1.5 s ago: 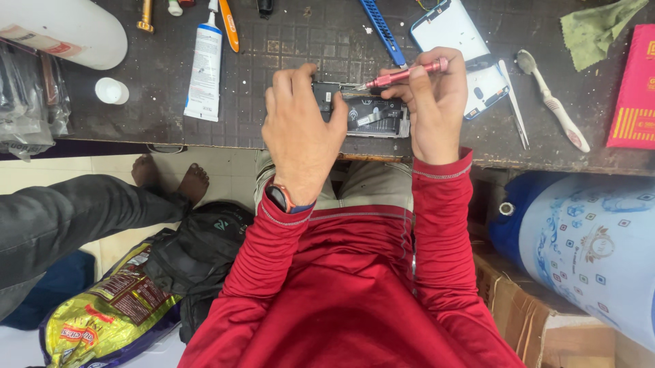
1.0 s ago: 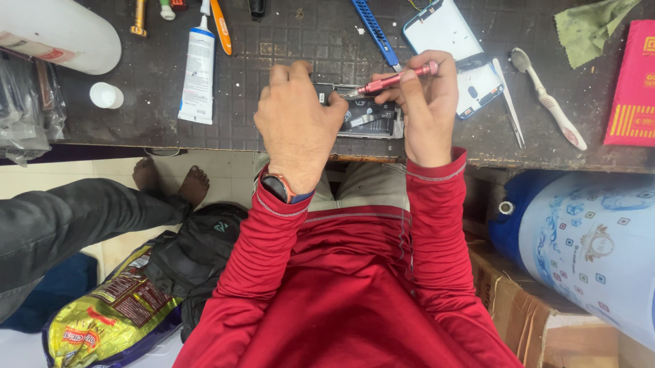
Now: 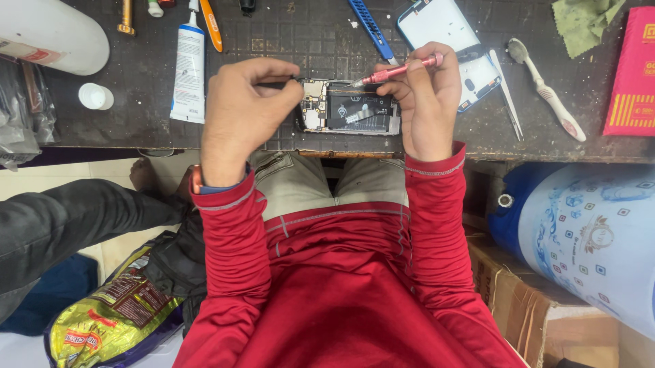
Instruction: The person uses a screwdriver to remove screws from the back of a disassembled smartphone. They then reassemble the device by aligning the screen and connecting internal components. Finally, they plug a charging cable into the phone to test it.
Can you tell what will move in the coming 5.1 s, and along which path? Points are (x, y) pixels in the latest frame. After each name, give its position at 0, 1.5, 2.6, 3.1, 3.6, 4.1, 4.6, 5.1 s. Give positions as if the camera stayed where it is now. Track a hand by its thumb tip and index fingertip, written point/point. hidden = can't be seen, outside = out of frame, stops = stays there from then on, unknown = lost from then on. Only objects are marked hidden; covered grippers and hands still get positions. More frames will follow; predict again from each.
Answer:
opened smartphone: (349, 106) (349, 106) (347, 103) (348, 103) (344, 87) (371, 8) (368, 37) (355, 90)
pink precision screwdriver: (397, 71) (467, 67) (429, 62) stops
black plastic motherboard cover: (274, 81) (452, 35) stops
left hand: (293, 85)/(292, 66) outside (292, 140)/(276, 137) (293, 139)/(278, 134) (290, 120)/(272, 108) outside outside (348, 68)/(357, 52)
right hand: (416, 62)/(418, 55) (467, 78)/(486, 77) (354, 130)/(377, 73) (359, 138)/(373, 77) (351, 123)/(371, 56) (350, 27)/outside (396, 5)/outside (379, 66)/(361, 43)

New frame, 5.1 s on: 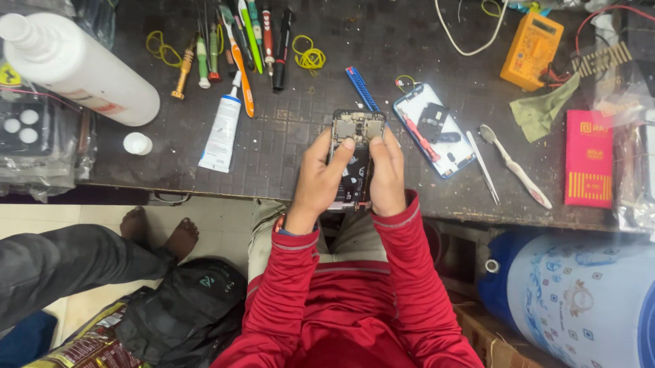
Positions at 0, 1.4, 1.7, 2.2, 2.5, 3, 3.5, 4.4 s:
opened smartphone: (354, 159) (338, 159) (324, 158) (339, 167) stops
left hand: (351, 142)/(357, 131) (318, 137)/(336, 127) (298, 138)/(337, 120) (327, 147)/(347, 129) (327, 148)/(343, 128) (334, 151)/(347, 128) (335, 147)/(350, 131) (341, 148)/(362, 139)
right hand: (375, 142)/(360, 124) (360, 145)/(361, 141) (387, 151)/(390, 147) (355, 154)/(353, 146) (348, 155)/(350, 151) (352, 152)/(358, 146) (364, 159)/(360, 150) (365, 171)/(351, 149)

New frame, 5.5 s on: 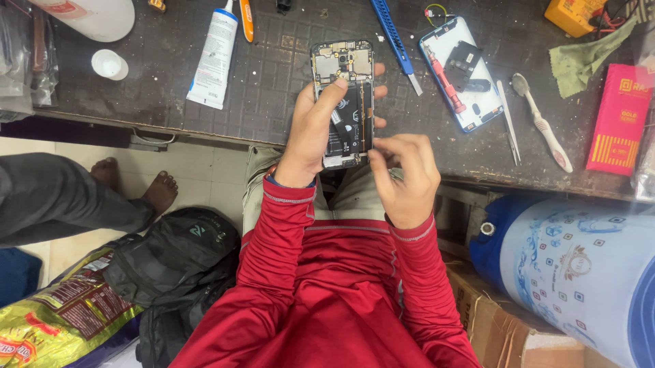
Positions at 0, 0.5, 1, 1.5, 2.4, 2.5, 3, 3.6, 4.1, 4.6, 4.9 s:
opened smartphone: (344, 104) (341, 103) (336, 104) (328, 145) (326, 158) (328, 157) (346, 152) (357, 159) (358, 160) (343, 156) (337, 152)
left hand: (341, 77)/(365, 62) (336, 77)/(364, 61) (321, 87)/(358, 58) (303, 106)/(340, 79) (307, 117)/(340, 93) (309, 118)/(343, 93) (331, 121)/(375, 88) (316, 113)/(383, 96) (319, 118)/(383, 100) (305, 111)/(366, 94) (298, 102)/(358, 85)
right hand: (374, 151)/(380, 140) (369, 155)/(371, 148) (363, 155)/(365, 158) (363, 202)/(386, 177) (363, 215)/(374, 197) (364, 215)/(376, 200) (412, 202)/(413, 142) (403, 186)/(393, 124) (395, 181)/(389, 132) (382, 167)/(372, 124) (374, 163)/(365, 120)

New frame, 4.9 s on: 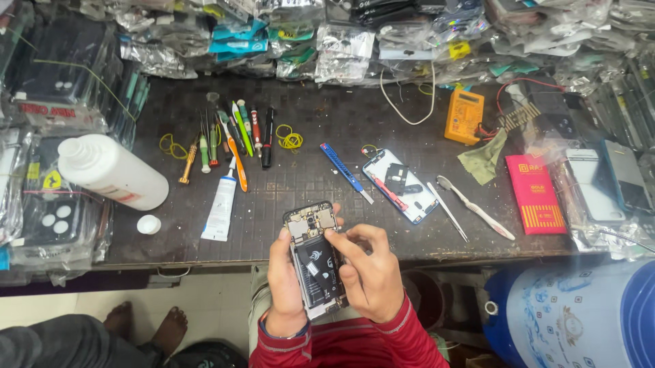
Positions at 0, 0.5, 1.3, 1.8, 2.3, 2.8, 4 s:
opened smartphone: (316, 260) (318, 260) (321, 259) (322, 262) (330, 265) stops
left hand: (283, 228)/(325, 208) (284, 228)/(326, 208) (299, 235)/(332, 211) (308, 239)/(337, 222) (323, 247)/(342, 230) stops
right hand: (341, 263)/(332, 232) (342, 265)/(334, 233) (335, 268)/(332, 236) (344, 270)/(337, 238) (343, 249)/(341, 239) (346, 240)/(345, 232) (341, 241)/(351, 209)

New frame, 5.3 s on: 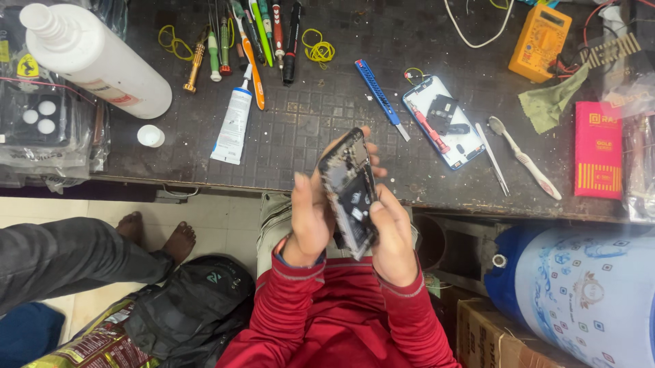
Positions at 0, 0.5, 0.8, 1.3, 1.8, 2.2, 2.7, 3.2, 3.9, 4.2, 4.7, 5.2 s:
opened smartphone: (349, 194) (359, 218) (357, 220) (364, 201) (364, 207) (353, 229) (349, 233) (352, 235) (341, 246) (353, 232) stops
left hand: (303, 172)/(360, 137) (347, 191)/(360, 194) (348, 199)/(358, 200) (344, 178)/(360, 178) (345, 188)/(358, 182) (342, 244)/(355, 200) (346, 249)/(348, 225) (351, 247)/(356, 221) (324, 251)/(329, 231) (339, 233)/(348, 224) (347, 224)/(358, 217) (349, 224)/(360, 215)
right hand: (376, 204)/(358, 195) (376, 219)/(355, 224) (375, 219)/(351, 222) (393, 204)/(352, 211) (368, 223)/(393, 215) (364, 238)/(383, 235) (361, 250)/(384, 252) (362, 252)/(396, 252) (350, 263)/(373, 259) (380, 248)/(380, 241) (382, 240)/(382, 236) (382, 239)/(383, 239)

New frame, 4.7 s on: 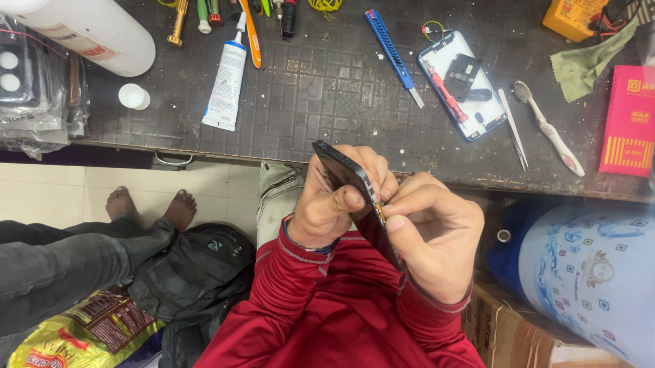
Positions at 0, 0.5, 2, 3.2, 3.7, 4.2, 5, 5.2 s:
opened smartphone: (363, 204) (362, 203) (360, 201) (357, 199) (357, 199) stops
left hand: (352, 200)/(364, 192) (355, 199)/(366, 189) (357, 191)/(363, 185) (353, 186)/(362, 184) (352, 184)/(361, 182) (353, 184)/(361, 184) (350, 182)/(354, 181) (347, 182)/(352, 181)
right hand: (390, 217)/(390, 212) (389, 216)/(390, 215) (387, 213)/(389, 211) (380, 209)/(383, 209) (379, 206)/(383, 206) (381, 206)/(383, 206) (377, 205)/(380, 205) (372, 204)/(378, 206)

